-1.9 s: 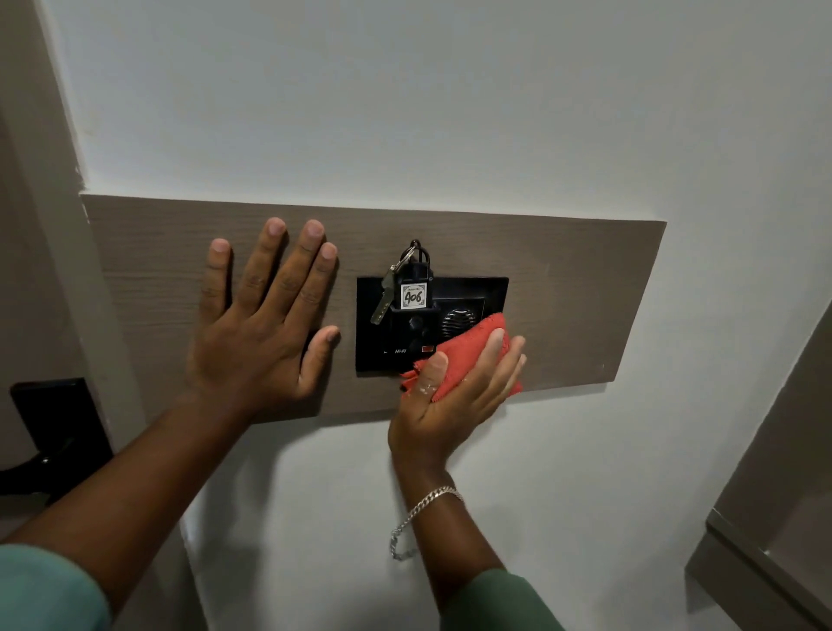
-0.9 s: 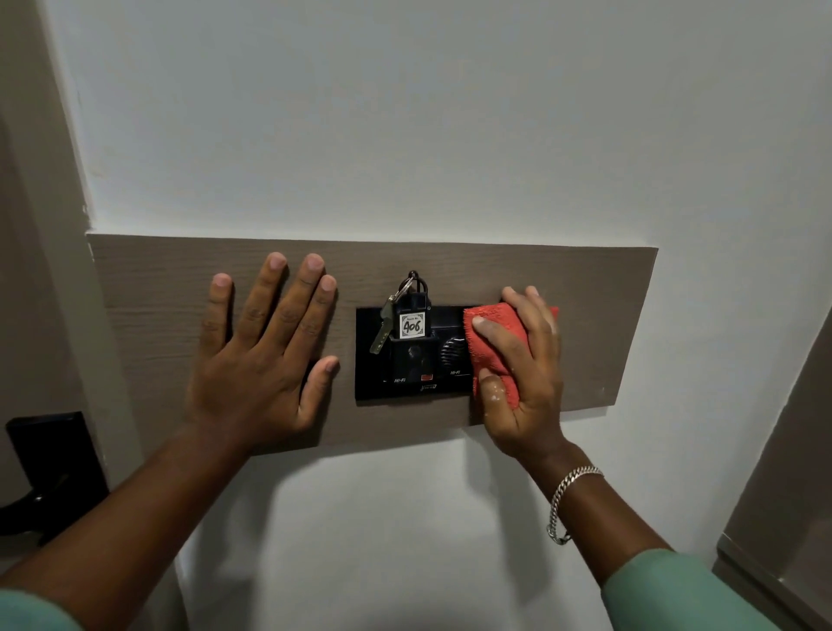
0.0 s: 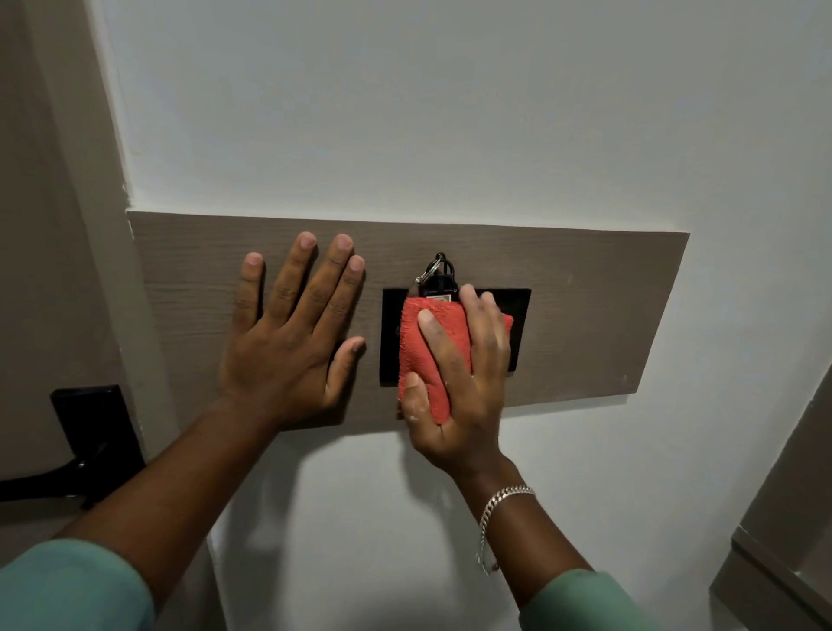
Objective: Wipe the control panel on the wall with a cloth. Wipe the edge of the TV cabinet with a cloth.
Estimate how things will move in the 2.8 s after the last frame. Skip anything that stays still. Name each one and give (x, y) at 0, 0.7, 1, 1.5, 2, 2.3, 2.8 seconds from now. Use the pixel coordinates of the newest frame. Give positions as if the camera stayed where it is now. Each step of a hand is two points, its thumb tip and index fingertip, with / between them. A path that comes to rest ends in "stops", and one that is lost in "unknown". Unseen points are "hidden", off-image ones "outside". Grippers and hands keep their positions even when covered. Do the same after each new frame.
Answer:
red cloth: (441, 351) (441, 361) (472, 356) (477, 391) (694, 462) (823, 559) outside
left hand: (354, 329)/(347, 252) (357, 330)/(346, 251) (357, 330)/(347, 251) (442, 411)/(439, 386) (697, 445)/(681, 436) outside/(806, 550) outside/(830, 591)
right hand: (415, 367)/(429, 309) (408, 375)/(429, 322) (447, 362)/(475, 308) (455, 419)/(480, 342) (723, 476)/(724, 432) outside outside

